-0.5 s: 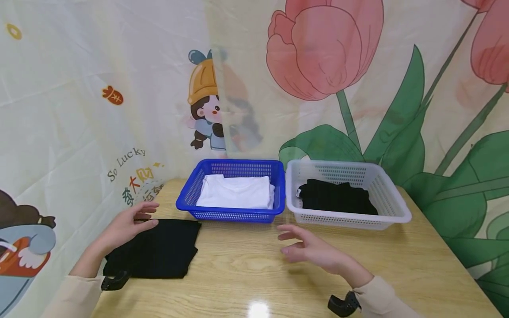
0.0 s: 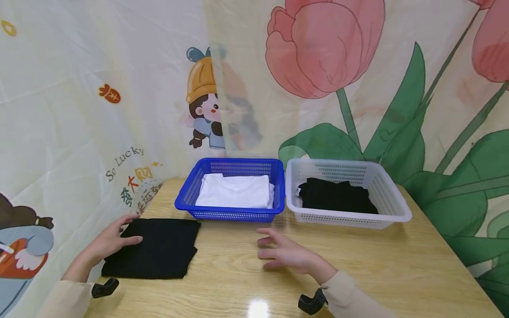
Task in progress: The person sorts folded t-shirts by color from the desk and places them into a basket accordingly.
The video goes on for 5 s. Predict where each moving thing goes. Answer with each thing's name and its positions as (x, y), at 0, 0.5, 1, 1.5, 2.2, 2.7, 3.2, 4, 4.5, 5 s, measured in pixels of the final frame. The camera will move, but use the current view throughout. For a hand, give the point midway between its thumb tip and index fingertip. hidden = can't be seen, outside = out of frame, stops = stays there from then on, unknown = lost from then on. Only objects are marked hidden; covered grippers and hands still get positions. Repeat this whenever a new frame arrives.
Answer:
folded black t-shirt: (154, 249) (158, 250) (181, 253) (185, 255) (188, 256) (197, 258) (213, 258) (286, 252) (323, 229) (343, 188)
left hand: (137, 227) (142, 231) (156, 239) (154, 244) (166, 245) (176, 244) (190, 243) (254, 234) (288, 208) (311, 171)
right hand: (256, 243) (242, 243) (229, 240) (221, 239) (215, 239) (219, 242) (233, 242) (306, 237) (347, 215) (365, 176)

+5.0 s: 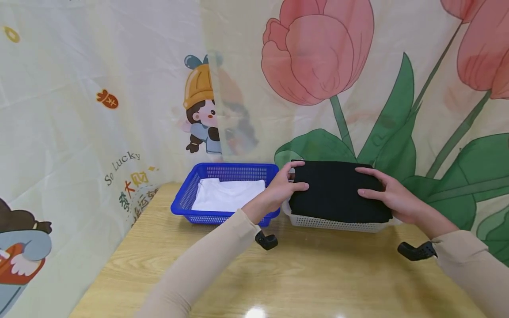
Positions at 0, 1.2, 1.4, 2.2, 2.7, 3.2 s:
left hand: (306, 174) (311, 181) (311, 183) (309, 190) (308, 192) unknown
right hand: (358, 179) (355, 187) (353, 189) (351, 194) (350, 197) unknown

